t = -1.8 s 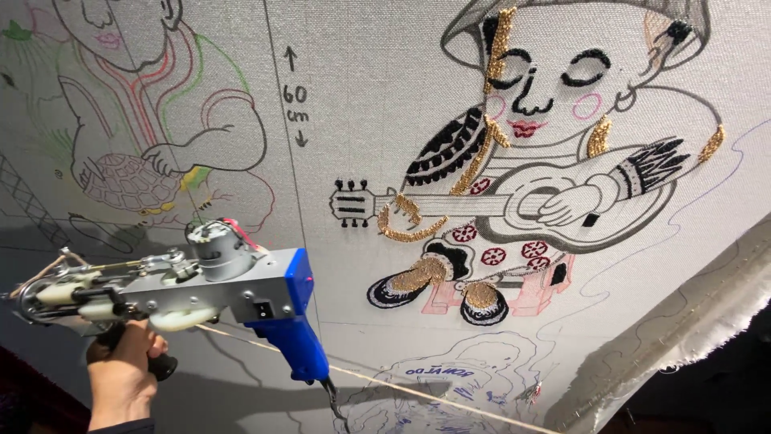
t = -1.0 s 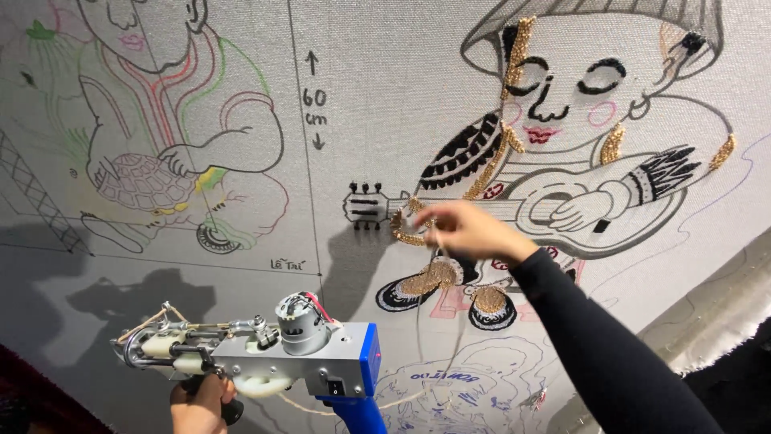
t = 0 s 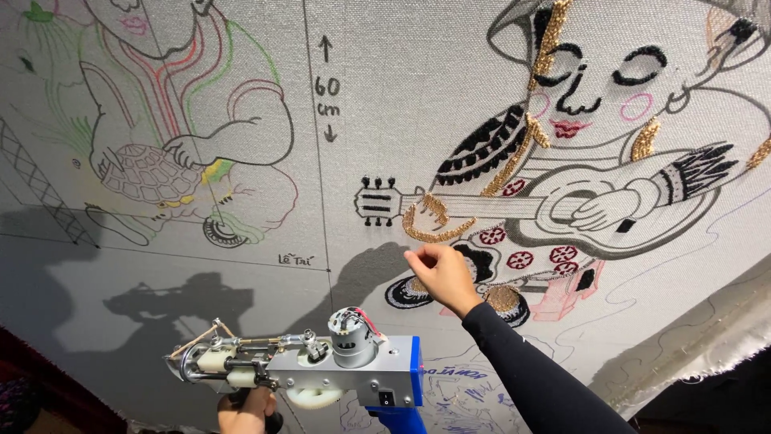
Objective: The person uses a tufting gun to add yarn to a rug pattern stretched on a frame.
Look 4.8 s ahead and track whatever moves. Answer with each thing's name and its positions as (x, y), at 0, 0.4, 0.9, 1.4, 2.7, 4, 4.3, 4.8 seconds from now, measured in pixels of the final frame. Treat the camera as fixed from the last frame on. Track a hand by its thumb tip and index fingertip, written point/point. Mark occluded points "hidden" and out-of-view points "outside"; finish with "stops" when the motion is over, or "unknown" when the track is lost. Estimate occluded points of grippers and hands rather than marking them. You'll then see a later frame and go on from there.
silver and blue tufting gun: (323, 368) (383, 345) (509, 325) (540, 332) (501, 318) (477, 309) stops
left hand: (267, 382)/(267, 391) (311, 343)/(310, 355) (417, 303)/(418, 306) (457, 295)/(455, 295) (447, 282)/(447, 283) (436, 267)/(438, 274) (439, 266)/(437, 273) (442, 267)/(443, 270)
right hand: (407, 261)/(414, 271) (465, 406)/(423, 372) (532, 383)/(512, 371) (546, 394)/(536, 374) (494, 373)/(495, 354) (457, 355)/(471, 344) (459, 356)/(469, 354) (465, 357)/(477, 349)

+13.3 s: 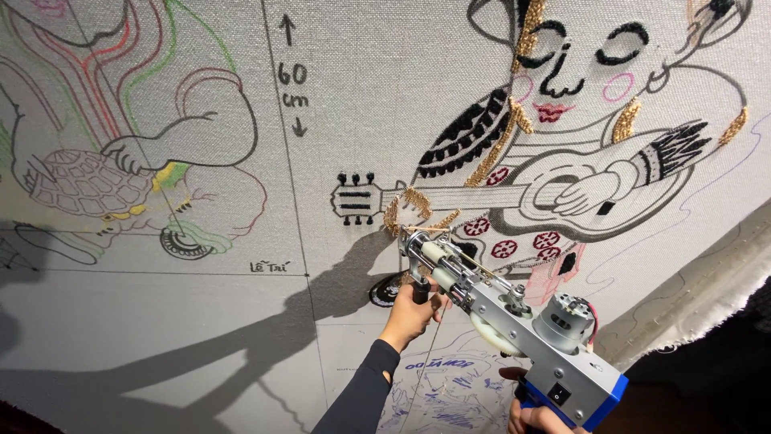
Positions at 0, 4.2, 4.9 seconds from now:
silver and blue tufting gun: (516, 323) (494, 314) (460, 311)
left hand: (444, 297)/(439, 294) (427, 280)/(421, 265) (415, 273)/(411, 280)
right hand: (533, 405)/(515, 377) (490, 396)/(485, 363) (447, 378)/(473, 348)

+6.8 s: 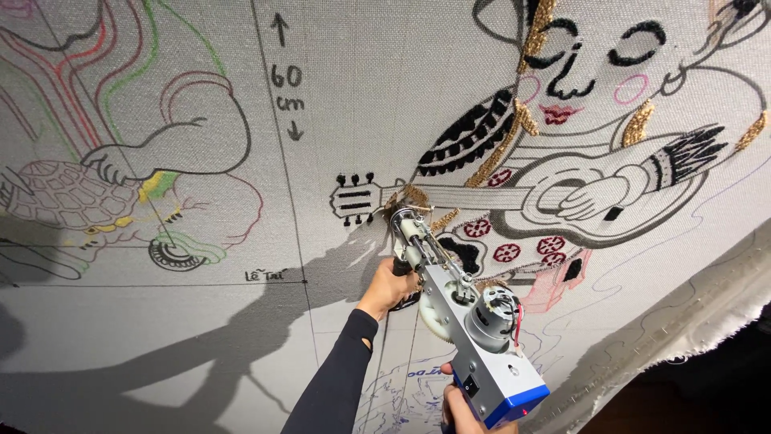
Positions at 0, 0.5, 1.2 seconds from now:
silver and blue tufting gun: (464, 313) (466, 312) (469, 344)
right hand: (448, 383)/(457, 365) (451, 389)/(450, 366) outside/(453, 420)

